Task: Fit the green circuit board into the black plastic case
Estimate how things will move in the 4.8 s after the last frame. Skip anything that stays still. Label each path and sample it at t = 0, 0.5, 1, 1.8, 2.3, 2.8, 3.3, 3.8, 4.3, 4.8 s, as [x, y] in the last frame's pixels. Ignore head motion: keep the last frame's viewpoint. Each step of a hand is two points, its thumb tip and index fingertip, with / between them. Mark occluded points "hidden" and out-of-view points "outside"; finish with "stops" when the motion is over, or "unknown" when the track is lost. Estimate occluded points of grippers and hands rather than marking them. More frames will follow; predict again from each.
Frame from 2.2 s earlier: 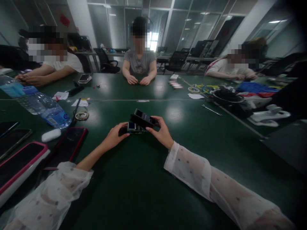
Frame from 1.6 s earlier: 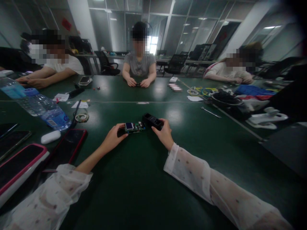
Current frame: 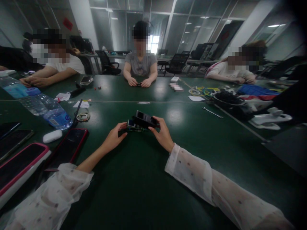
black plastic case: [146, 120] [140, 123] [139, 123] [138, 124] stops
right hand: [150, 128]/[152, 117] [145, 128]/[145, 117] [144, 130]/[145, 119] [144, 131]/[144, 120] [144, 132]/[142, 120] [145, 131]/[143, 119] [147, 130]/[142, 118] [147, 130]/[139, 121] [146, 130]/[138, 121] [145, 131]/[141, 120]

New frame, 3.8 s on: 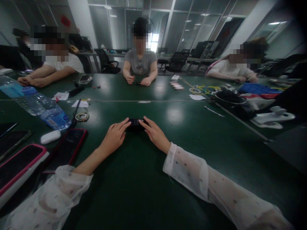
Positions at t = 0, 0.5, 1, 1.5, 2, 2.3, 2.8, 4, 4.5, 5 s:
black plastic case: [135, 125] [136, 125] [137, 125] [136, 124] [140, 121] [155, 111] [155, 114] [147, 113] [138, 121] [135, 125]
left hand: [125, 133]/[132, 123] [123, 132]/[132, 123] [126, 132]/[131, 120] [128, 132]/[125, 118] [128, 132]/[127, 120] [127, 132]/[127, 121] [127, 132]/[128, 121] [127, 132]/[128, 122] [127, 132]/[127, 122] [128, 132]/[126, 119]
right hand: [148, 130]/[140, 121] [147, 130]/[139, 121] [146, 131]/[142, 119] [143, 130]/[143, 117] [144, 127]/[146, 117] [155, 119]/[162, 111] [155, 120]/[162, 113] [151, 122]/[156, 110] [145, 127]/[146, 113] [143, 131]/[142, 117]

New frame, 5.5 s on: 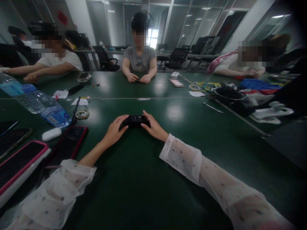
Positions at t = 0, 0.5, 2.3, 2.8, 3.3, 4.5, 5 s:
black plastic case: [135, 121] [135, 121] [152, 109] [154, 114] [154, 114] [144, 112] [141, 116]
right hand: [142, 125]/[143, 110] [143, 122]/[140, 114] [153, 116]/[158, 108] [155, 119]/[160, 112] [155, 118]/[162, 110] [148, 119]/[152, 107] [146, 121]/[147, 109]

